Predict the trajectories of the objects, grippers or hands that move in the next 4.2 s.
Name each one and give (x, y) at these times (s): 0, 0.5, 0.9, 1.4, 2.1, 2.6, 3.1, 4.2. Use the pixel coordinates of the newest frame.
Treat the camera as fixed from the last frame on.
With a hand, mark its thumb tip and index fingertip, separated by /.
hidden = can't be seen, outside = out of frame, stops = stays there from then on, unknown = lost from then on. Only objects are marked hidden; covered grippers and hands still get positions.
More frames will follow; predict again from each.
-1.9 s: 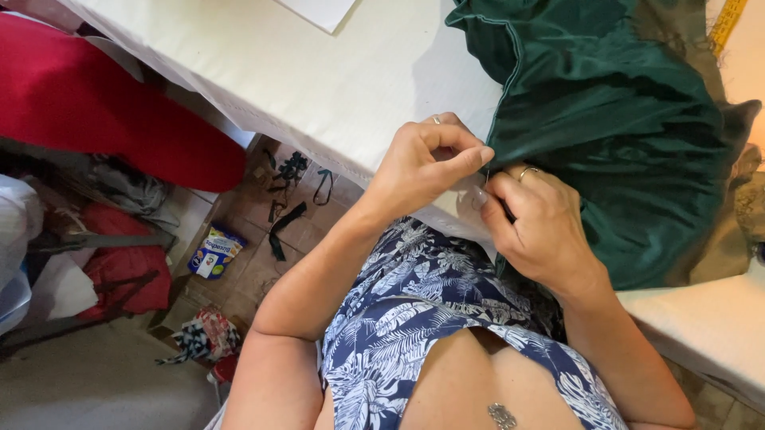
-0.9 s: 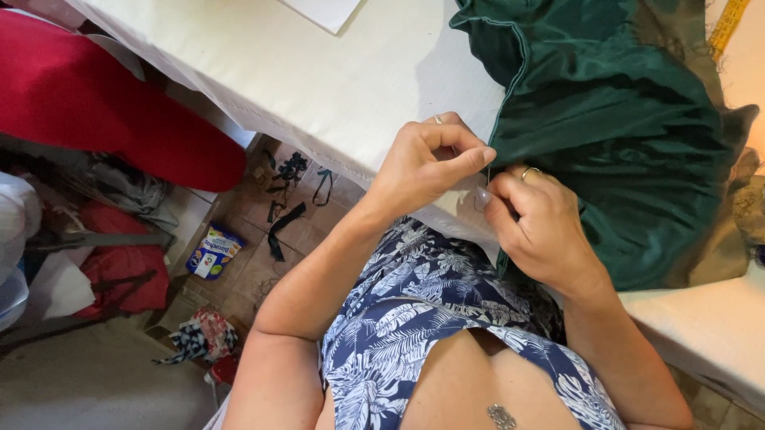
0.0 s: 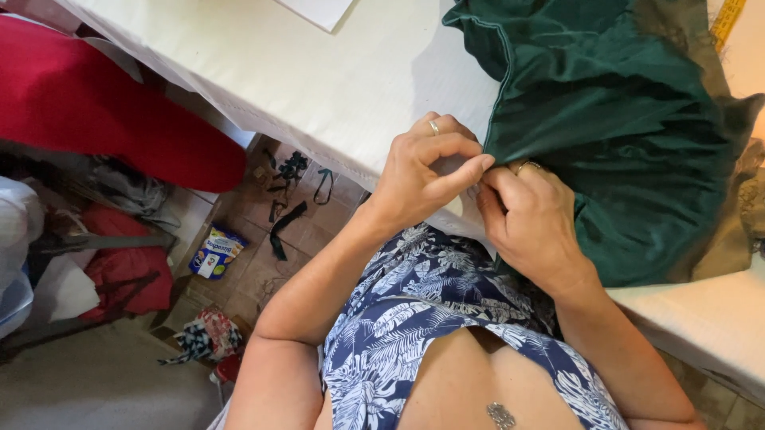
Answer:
right hand: (480, 181)/(486, 188) (478, 180)/(488, 194) (479, 179)/(488, 195) (479, 184)/(488, 195) (480, 188)/(489, 196) (486, 212)/(483, 209) (481, 202)/(477, 203) (482, 186)/(478, 193)

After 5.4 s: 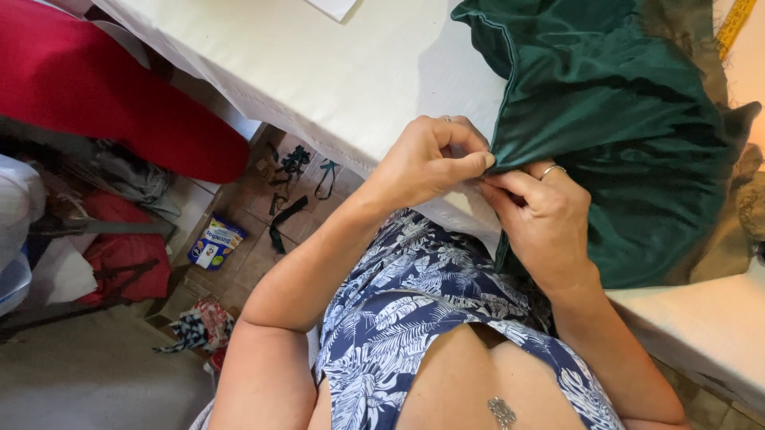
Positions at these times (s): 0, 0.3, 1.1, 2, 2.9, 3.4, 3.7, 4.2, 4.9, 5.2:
dark green satin garment: (612, 125) (612, 124) (606, 127) (604, 123) (587, 104) (590, 110) (587, 109) stops
sewing needle with thread: hidden hidden (498, 168) (498, 177) (593, 151) (586, 157) (585, 152) (595, 142) hidden hidden
left hand: (487, 165)/(491, 167) (487, 165)/(492, 168) (491, 170)/(488, 179) (506, 191)/(497, 162) (542, 174)/(531, 166) (537, 176)/(534, 170) (536, 176)/(533, 167) (535, 186)/(529, 156) (523, 184)/(521, 163) (515, 185)/(513, 161)
right hand: (481, 180)/(488, 185) (489, 184)/(519, 190) (509, 176)/(510, 166) (499, 178)/(509, 173) (608, 140)/(623, 151) (599, 151)/(618, 158) (610, 140)/(622, 138) (631, 128)/(646, 124) (645, 89)/(650, 76) (657, 41)/(670, 33)

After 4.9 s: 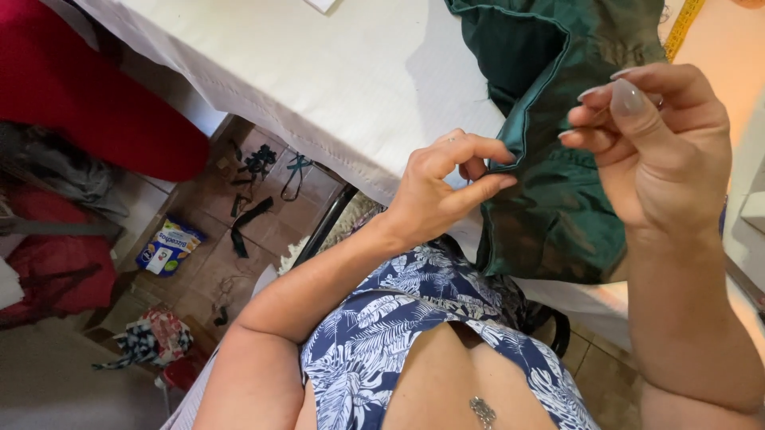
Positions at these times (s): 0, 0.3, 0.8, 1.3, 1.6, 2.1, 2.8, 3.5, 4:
dark green satin garment: (571, 113) (568, 114) (562, 117) (554, 104) (550, 101) (545, 104) stops
sewing needle with thread: hidden hidden hidden (508, 149) (486, 136) (481, 150) stops
left hand: (511, 181)/(509, 161) (504, 182)/(502, 159) (488, 180)/(493, 168) (465, 139)/(457, 152) (455, 137)/(463, 132) (458, 157)/(460, 159) (460, 157)/(458, 170) (461, 161)/(461, 165) (461, 160)/(466, 157)
right hand: (623, 95)/(626, 83) (634, 51)/(643, 45) (579, 74)/(586, 61) (522, 145)/(520, 148) (499, 132)/(501, 127) (510, 146)/(494, 136) (494, 144)/(509, 153) (497, 145)/(501, 150) (492, 144)/(503, 150)

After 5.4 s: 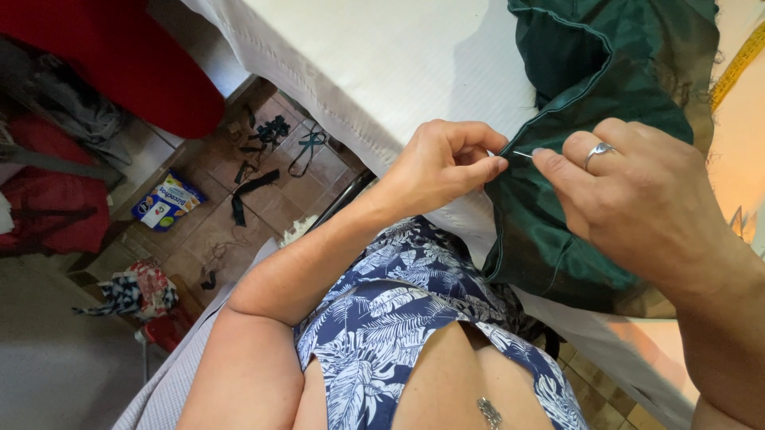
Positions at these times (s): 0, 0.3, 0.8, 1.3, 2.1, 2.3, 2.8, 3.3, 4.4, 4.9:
dark green satin garment: (604, 122) (603, 122) (605, 122) (608, 125) (610, 125) (617, 124) (617, 124) (617, 124) (618, 134) (619, 133)
sewing needle with thread: (524, 154) (522, 155) (516, 152) (523, 148) (553, 141) (529, 153) (531, 174) (541, 154) (530, 140) (529, 140)
left hand: (505, 162)/(508, 160) (504, 164)/(508, 162) (503, 163)/(505, 161) (503, 162)/(506, 165) (504, 163)/(506, 163) (511, 168)/(506, 119) (534, 180)/(526, 180) (535, 163)/(533, 154) (505, 156)/(515, 157) (505, 155)/(513, 158)
right hand: (553, 157)/(545, 156) (556, 159)/(543, 159) (528, 148)/(544, 166) (545, 150)/(546, 136) (568, 138)/(581, 137) (554, 151)/(559, 143) (539, 170)/(547, 162) (558, 150)/(573, 146) (556, 120)/(579, 124) (554, 122)/(577, 124)

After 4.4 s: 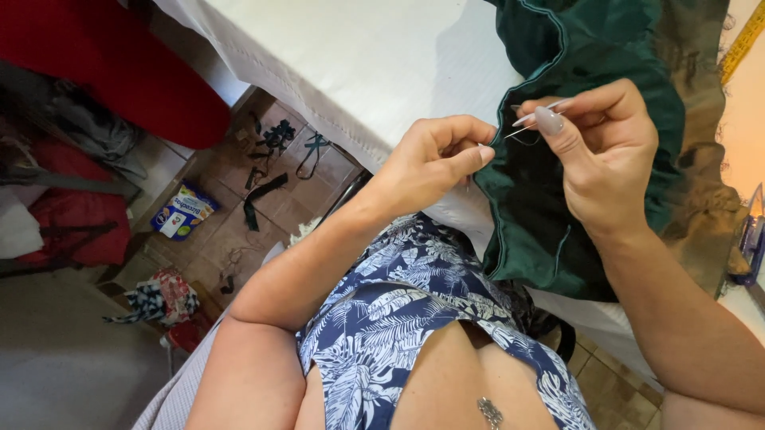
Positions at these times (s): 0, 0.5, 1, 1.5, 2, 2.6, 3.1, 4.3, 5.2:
dark green satin garment: (610, 119) (610, 119) (610, 118) (608, 119) (617, 125) (617, 121) (616, 122) (634, 134) (651, 145)
sewing needle with thread: (515, 133) (514, 133) (508, 133) (505, 132) (508, 131) (509, 130) (504, 136) (517, 143) (540, 135)
left hand: (491, 151)/(502, 151) (491, 150)/(500, 152) (488, 151)/(496, 152) (488, 148)/(493, 149) (490, 150)/(499, 147) (491, 148)/(491, 156) (488, 152)/(494, 154) (500, 157)/(504, 146) (518, 149)/(521, 143)
right hand: (540, 111)/(564, 113) (538, 113)/(562, 114) (524, 119)/(549, 121) (523, 105)/(534, 98) (519, 95)/(527, 99) (528, 99)/(540, 98) (519, 107)/(533, 103) (522, 129)/(529, 131) outside

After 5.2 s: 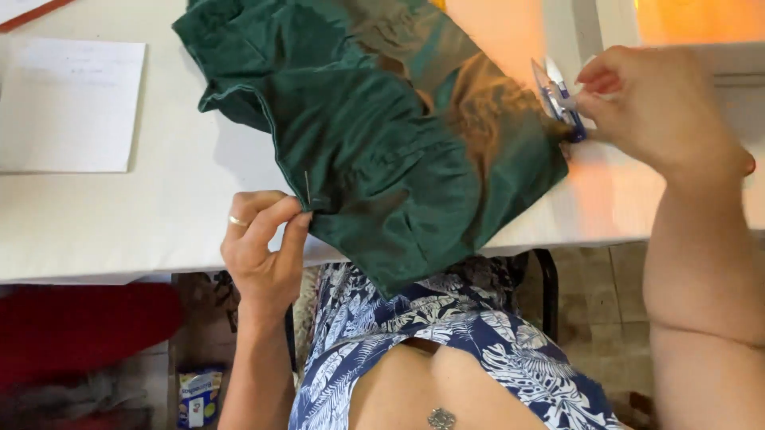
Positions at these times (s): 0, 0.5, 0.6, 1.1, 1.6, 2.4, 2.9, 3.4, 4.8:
dark green satin garment: (388, 131) (386, 125) (389, 126) (365, 138) (376, 138) (380, 140) (382, 137) (382, 139) (346, 136)
sewing needle with thread: (307, 188) (324, 184) (321, 182) (304, 176) (307, 181) (309, 184) (312, 190) (309, 203) (274, 226)
blue thread snips: (559, 102) (559, 102) (564, 101) (464, 80) (303, 153) (303, 168) (305, 175) (300, 190) (433, 122)
right hand: (570, 101)/(580, 88) (555, 112)/(564, 83) (572, 100)/(575, 88) (456, 87)/(426, 89) (314, 141)/(335, 176) (319, 158)/(335, 171) (322, 168)/(334, 173) (320, 181)/(344, 185) (288, 250)/(281, 255)

